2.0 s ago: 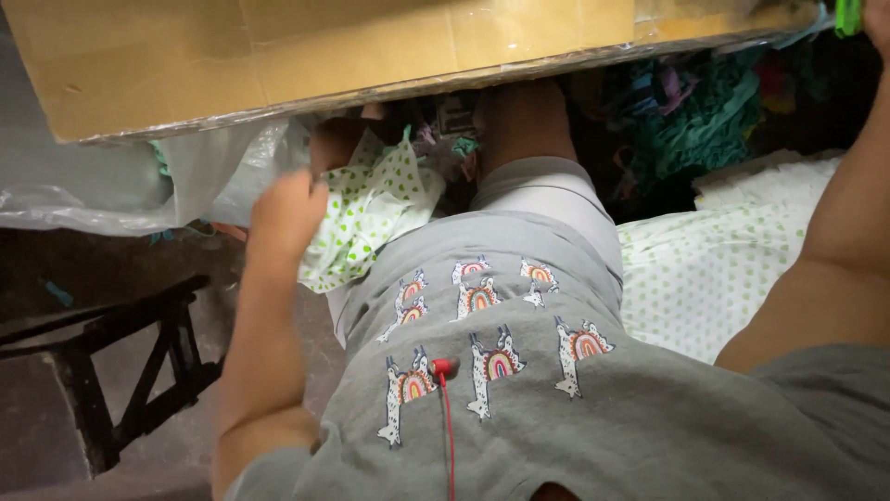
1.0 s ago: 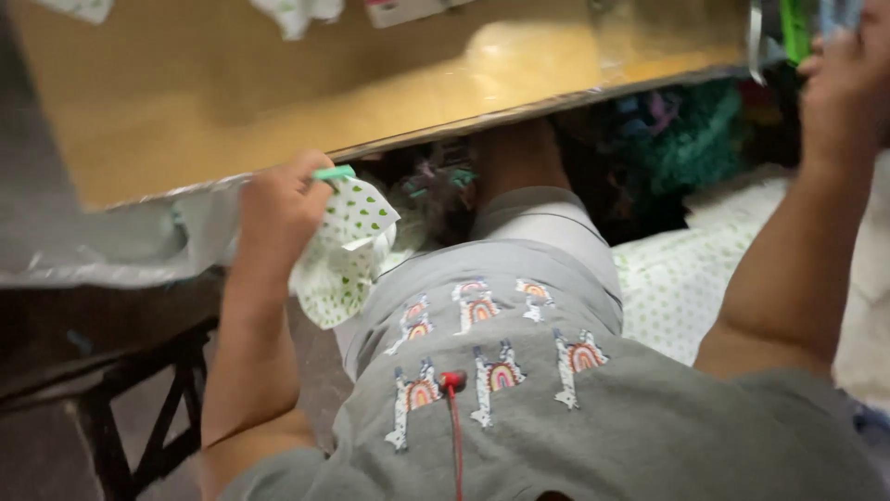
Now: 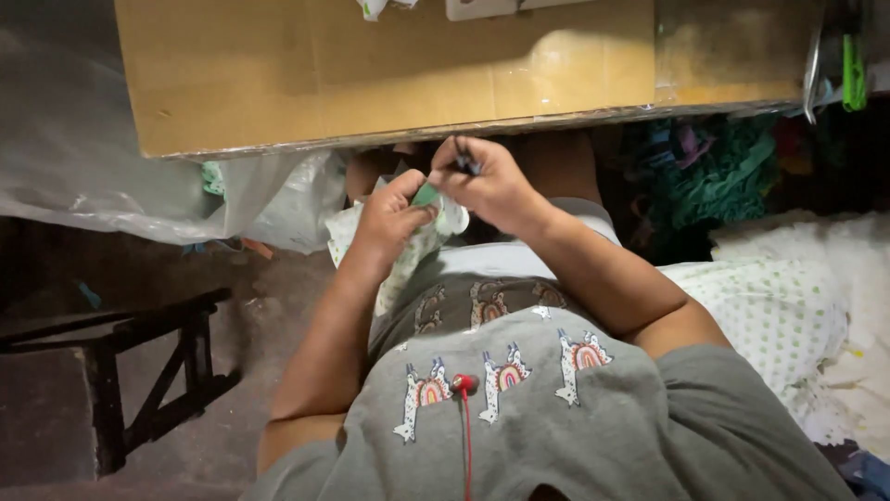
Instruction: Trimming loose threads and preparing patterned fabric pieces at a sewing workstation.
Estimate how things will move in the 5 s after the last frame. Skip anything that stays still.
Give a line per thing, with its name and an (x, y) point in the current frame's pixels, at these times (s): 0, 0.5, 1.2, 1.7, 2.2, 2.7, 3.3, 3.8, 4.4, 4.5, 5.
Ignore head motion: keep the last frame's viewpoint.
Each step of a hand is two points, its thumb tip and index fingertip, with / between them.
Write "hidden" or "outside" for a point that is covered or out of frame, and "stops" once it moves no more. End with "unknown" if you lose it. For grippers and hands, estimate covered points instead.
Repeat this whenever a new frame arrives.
blue thread snips: (464, 159) (447, 176) (447, 177) (443, 177) (439, 175) (447, 180) (461, 189) (460, 248) (457, 252) (458, 233) (454, 177)
white fabric piece with green hearts: (414, 239) (420, 225) (420, 219) (418, 216) (419, 222) (422, 223) (418, 240) (419, 246) (408, 257) (406, 258) (404, 237)
mint green binding strip: (424, 196) (416, 166) (420, 167) (416, 166) (413, 172) (416, 174) (429, 192) (434, 227) (413, 249) (418, 239) (385, 214)
left hand: (435, 209)/(429, 203) (423, 183)/(421, 187) (428, 184)/(425, 187) (425, 182)/(421, 185) (426, 190)/(423, 190) (429, 194)/(426, 191) (426, 214)/(417, 213) (422, 223)/(429, 220) (400, 221)/(397, 227) (363, 232)/(357, 230) (6, 455)/(9, 433)
right hand: (431, 174)/(432, 166) (447, 200)/(444, 173) (441, 189)/(438, 173) (438, 190)/(438, 170) (436, 182)/(433, 165) (440, 189)/(440, 171) (440, 198)/(441, 166) (451, 241)/(437, 226) (447, 243)/(436, 234) (447, 225)/(444, 224) (435, 176)/(437, 168)

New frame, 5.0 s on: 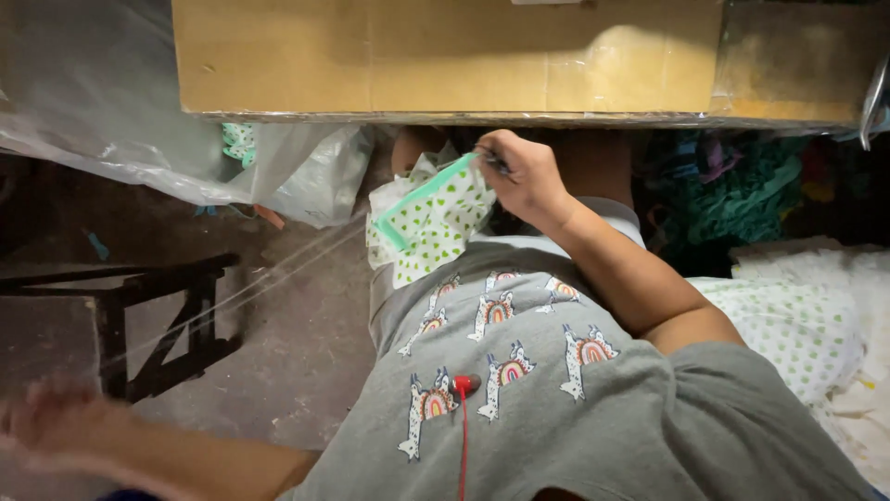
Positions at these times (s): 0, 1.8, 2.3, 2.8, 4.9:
blue thread snips: (496, 163) (515, 132) (567, 111) (548, 146) (520, 120)
white fabric piece with green hearts: (437, 220) (426, 207) (444, 199) (439, 212) (424, 199)
mint green binding strip: (421, 193) (407, 201) (432, 190) (444, 201) hidden
right hand: (477, 160)/(480, 152) (493, 134)/(500, 139) (544, 112)/(544, 118) (528, 145)/(524, 144) (504, 137)/(509, 112)

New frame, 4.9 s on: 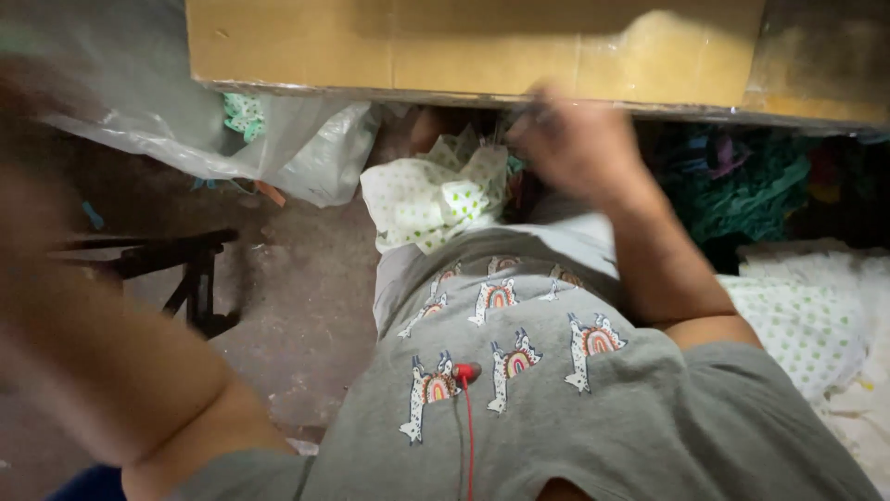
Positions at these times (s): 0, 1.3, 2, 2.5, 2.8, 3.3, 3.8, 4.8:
blue thread snips: (540, 118) (691, 46) (691, 46) (851, 41) outside stops
white fabric piece with green hearts: (438, 195) (446, 201) (445, 186) (491, 177) (501, 165) (527, 71) (524, 100) (544, 95)
left hand: (159, 96)/(191, 114) (400, 241)/(400, 205) (360, 183)/(364, 172) (461, 111)/(468, 107) (487, 81)/(495, 72) outside outside outside
right hand: (523, 135)/(530, 109) (586, 193)/(593, 184) (577, 113)/(564, 105) (863, 61)/(855, 41) (774, 74)/(769, 52) outside outside (635, 1)/(625, 7)

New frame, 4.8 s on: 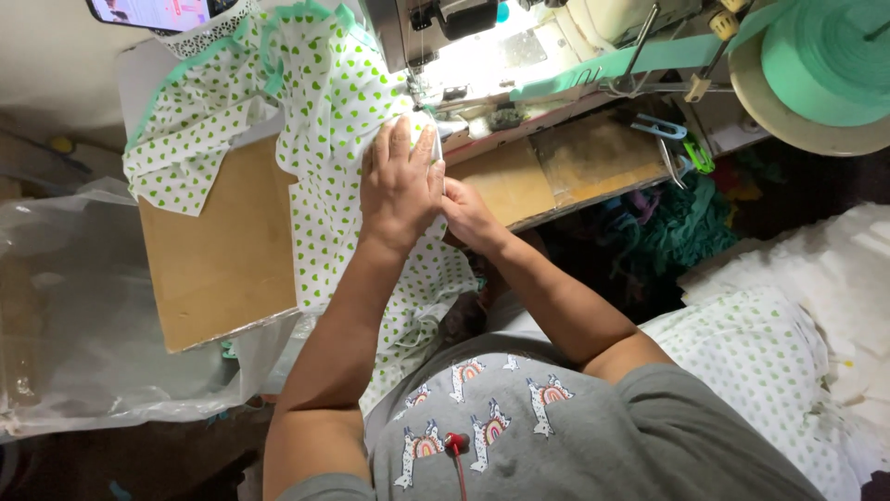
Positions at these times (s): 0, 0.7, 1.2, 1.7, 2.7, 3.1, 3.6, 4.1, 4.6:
white fabric piece with green hearts: (396, 264) (411, 252) (424, 221) (400, 207) (392, 195) (373, 187) (402, 206) (386, 146) (405, 155)
left hand: (440, 162)/(428, 130) (419, 149)/(430, 136) (391, 240)/(408, 221) (413, 162)/(423, 140) (412, 160)/(421, 132) (430, 147)/(426, 116) (424, 153)/(433, 137) (420, 180)/(431, 150) (360, 176)/(383, 157)
right hand: (425, 191)/(420, 196) (434, 191)/(438, 195) (453, 172)/(448, 172) (419, 171)/(420, 166) (435, 186)/(438, 180) (436, 186)/(426, 176) (438, 166)/(429, 163) (435, 166)/(439, 176) (451, 167)/(449, 168)

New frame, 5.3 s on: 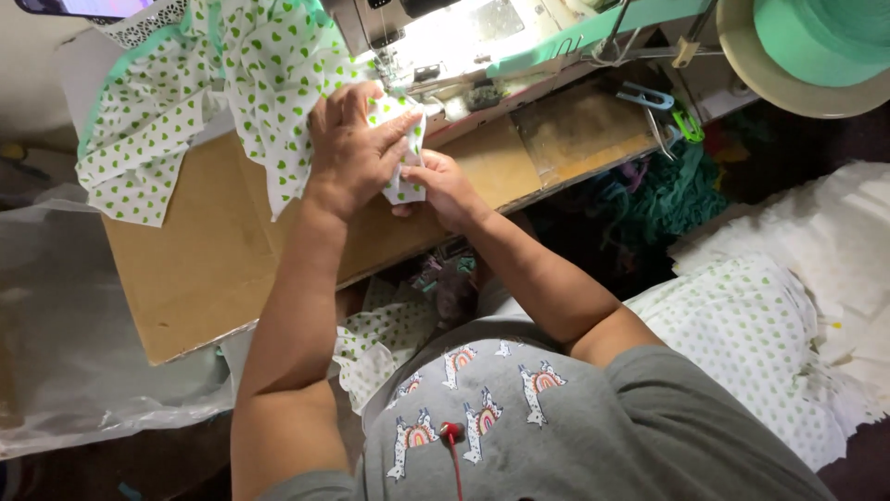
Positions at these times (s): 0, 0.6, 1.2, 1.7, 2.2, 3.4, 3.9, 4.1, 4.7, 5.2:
blue thread snips: (645, 96) (645, 96) (645, 96) (645, 96) (645, 96) hidden hidden (452, 239) (446, 258) (441, 257)
white fabric piece with green hearts: (313, 104) (287, 110) hidden hidden hidden (298, 165) stops
white fabric piece with green hearts: (378, 345) (378, 345) (361, 358) (368, 358) (75, 485) (327, 308) (371, 324) (416, 308) (415, 301) (421, 301)
left hand: (414, 143)/(417, 117) (381, 93)/(347, 55) (337, 363)/(331, 350) (357, 388)/(357, 372) (346, 363)/(348, 347) (293, 293)/(298, 278) (384, 274)/(380, 249) (418, 261)/(414, 238) (421, 255)/(417, 251) (426, 260)/(420, 259)
right hand: (400, 167)/(397, 170) (414, 147)/(402, 176) (453, 307)/(456, 312) (412, 352)/(417, 347) (193, 213)/(174, 212) (638, 100)/(638, 94) (569, 154)/(558, 166) (439, 261)/(438, 252) (439, 266)/(431, 245) (439, 264)/(431, 249)

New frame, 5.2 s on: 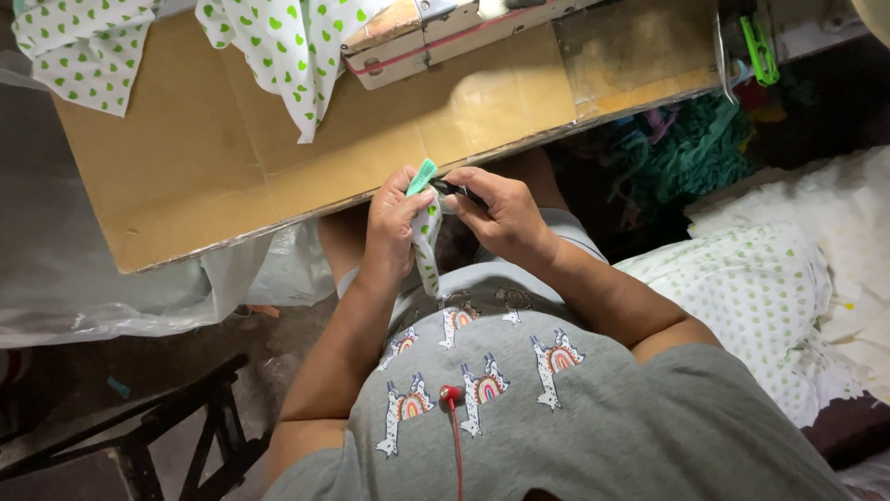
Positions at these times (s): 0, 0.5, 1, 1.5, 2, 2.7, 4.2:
left hand: (433, 191)/(427, 189) (432, 197)/(427, 196) (431, 203)/(428, 195) (424, 199)/(420, 199) (431, 202)/(429, 200) (425, 210)/(423, 206) (434, 219)/(435, 207)
right hand: (449, 197)/(442, 179) (445, 202)/(438, 183) (447, 203)/(436, 187) stops

